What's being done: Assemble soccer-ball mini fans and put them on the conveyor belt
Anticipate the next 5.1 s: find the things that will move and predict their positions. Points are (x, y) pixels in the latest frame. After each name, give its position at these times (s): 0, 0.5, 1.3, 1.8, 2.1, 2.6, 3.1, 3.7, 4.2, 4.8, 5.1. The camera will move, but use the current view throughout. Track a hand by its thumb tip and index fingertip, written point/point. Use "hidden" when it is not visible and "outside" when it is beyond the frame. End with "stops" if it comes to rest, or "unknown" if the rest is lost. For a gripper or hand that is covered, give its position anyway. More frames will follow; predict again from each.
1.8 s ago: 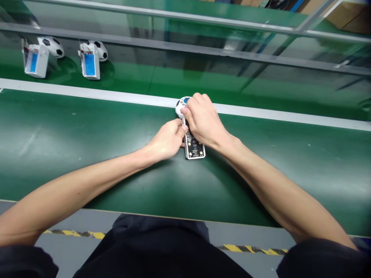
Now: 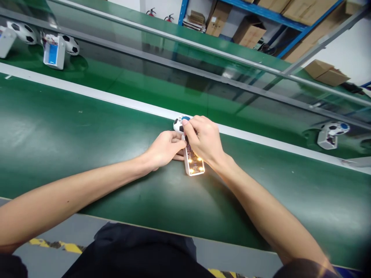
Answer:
soccer-ball mini fan with white handle: (191, 148) (192, 150) (192, 150) (189, 142) (187, 143) (186, 143) (185, 139) stops
left hand: (189, 145)/(189, 146) (191, 149)/(189, 148) (192, 144)/(189, 145) (184, 137)/(185, 129) (182, 138)/(190, 132) (180, 137)/(191, 132) (179, 134)/(189, 127) (176, 134)/(186, 127) (177, 133)/(186, 128) (182, 141)/(184, 134) (184, 144)/(183, 137)
right hand: (183, 122)/(190, 138) (181, 120)/(192, 138) (178, 118)/(184, 135) (192, 141)/(186, 146) (192, 139)/(183, 146) (192, 136)/(182, 141) (190, 132)/(181, 133) (182, 146)/(178, 135) (182, 146)/(176, 137) (186, 142)/(179, 135) (184, 144)/(177, 137)

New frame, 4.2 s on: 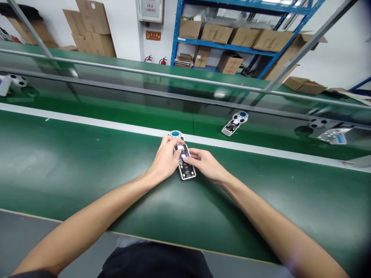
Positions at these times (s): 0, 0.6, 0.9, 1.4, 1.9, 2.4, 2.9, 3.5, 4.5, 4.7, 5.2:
soccer-ball mini fan with white handle: (183, 155) (183, 154) (182, 154) (183, 156) (181, 152) (180, 150) (179, 143) (180, 147) (174, 156) (173, 156) (170, 158)
soccer-ball mini fan with white handle: (235, 124) (235, 124) (235, 124) (235, 124) (235, 124) (235, 124) (235, 124) (235, 124) (218, 160) (215, 157) (215, 157)
left hand: (177, 150)/(185, 145) (182, 156)/(183, 150) (184, 158)/(182, 152) (183, 158)/(185, 152) (180, 154)/(183, 149) (186, 157)/(182, 149) (183, 153)/(180, 146) (183, 149)/(180, 145) (178, 155)/(175, 153) (175, 154)/(173, 153) (165, 158)/(170, 154)
right hand: (182, 160)/(177, 153) (184, 156)/(179, 151) (183, 158)/(177, 153) (186, 169)/(182, 165) (186, 162)/(179, 154) (184, 166)/(178, 158) (183, 167)/(180, 160) (186, 131)/(184, 126) (213, 145)/(207, 134) (190, 156)/(189, 154) (172, 169)/(165, 164)

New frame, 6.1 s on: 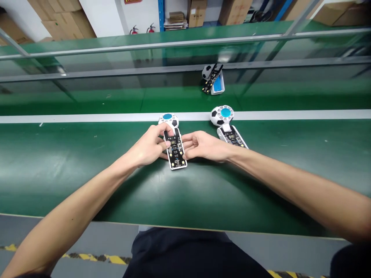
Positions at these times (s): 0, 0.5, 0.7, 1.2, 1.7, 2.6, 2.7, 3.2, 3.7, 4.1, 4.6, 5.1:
soccer-ball mini fan with white handle: (174, 142) (169, 137) (168, 137) (166, 135) (166, 130) (166, 128) (165, 127) (162, 122) (161, 125) (164, 124) (171, 124) (186, 86)
left hand: (169, 145)/(171, 138) (169, 141)/(168, 135) (167, 140)/(165, 133) (168, 138)/(164, 131) (176, 131)/(165, 129) (173, 122)/(168, 119) (174, 121)/(169, 117) (173, 119)/(169, 115) (165, 119)/(164, 115) (162, 117)/(161, 121) (163, 120)/(163, 124) (177, 99)/(176, 103)
right hand: (182, 161)/(168, 148) (180, 152)/(169, 135) (179, 145)/(170, 134) (178, 139)/(169, 132) (175, 139)/(171, 129) (173, 136)/(167, 129) (173, 136)/(168, 128) (170, 135)/(165, 123) (171, 131)/(163, 125) (173, 128)/(168, 121) (162, 133)/(160, 117) (181, 105)/(184, 89)

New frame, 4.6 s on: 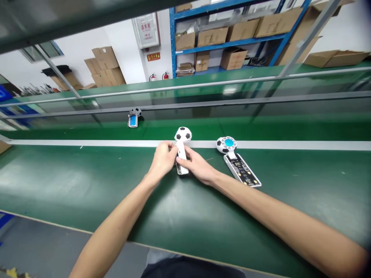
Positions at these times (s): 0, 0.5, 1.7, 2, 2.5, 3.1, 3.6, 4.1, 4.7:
soccer-ball mini fan with white handle: (182, 151) (192, 122) (176, 117) (170, 118) (163, 121) (155, 122) (144, 121) (107, 134) (107, 134)
soccer-ball mini fan with white handle: (237, 162) (237, 162) (237, 162) (237, 162) (237, 162) (237, 162) (237, 162) (237, 162) (223, 147)
left hand: (176, 147)/(175, 150) (186, 132)/(186, 134) (175, 118)/(174, 119) (169, 117)/(169, 119) (159, 118)/(158, 118) (150, 118)/(148, 117) (140, 119)/(138, 117) (178, 136)/(175, 139) (223, 130)/(218, 137)
right hand: (174, 158)/(173, 144) (190, 136)/(192, 124) (177, 119)/(176, 121) (171, 119)/(170, 122) (161, 118)/(160, 121) (154, 119)/(153, 121) (156, 123)/(157, 120) (240, 153)/(241, 153) (225, 162)/(228, 141)

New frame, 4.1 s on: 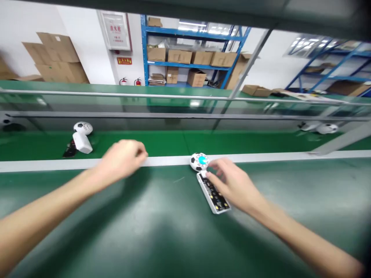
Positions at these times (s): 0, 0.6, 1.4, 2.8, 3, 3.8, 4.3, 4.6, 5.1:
soccer-ball mini fan with white handle: (208, 184) (187, 161) (168, 179) (183, 180) (182, 180) (179, 177) stops
left hand: (144, 154)/(141, 157) (193, 148)/(188, 154) (180, 181)/(174, 178) (174, 188)/(178, 186) (175, 186)/(178, 185) (172, 185)/(180, 171) (169, 180)/(180, 170) (166, 180)/(178, 171) (179, 191)/(176, 188)
right hand: (209, 172)/(210, 170) (196, 184)/(198, 160) (171, 171)/(167, 175) (161, 161)/(173, 176) (163, 160)/(174, 176) (180, 188)/(173, 191) (182, 185)/(174, 183) (182, 191)/(173, 183) (182, 209)/(173, 191)

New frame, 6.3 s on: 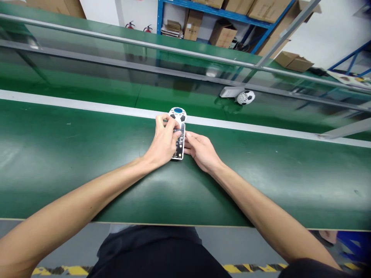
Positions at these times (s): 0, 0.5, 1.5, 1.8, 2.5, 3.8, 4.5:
left hand: (178, 132)/(180, 130) (173, 128)/(178, 130) (184, 126)/(180, 131) (181, 124)/(180, 130) (180, 128)/(178, 132) (183, 126)/(176, 133) (182, 124)/(175, 130)
right hand: (182, 133)/(175, 132) (180, 134)/(173, 133) (180, 141)/(176, 132) (181, 137)/(177, 133) (182, 132)/(177, 135) (173, 156)/(171, 137) (172, 161)/(166, 139)

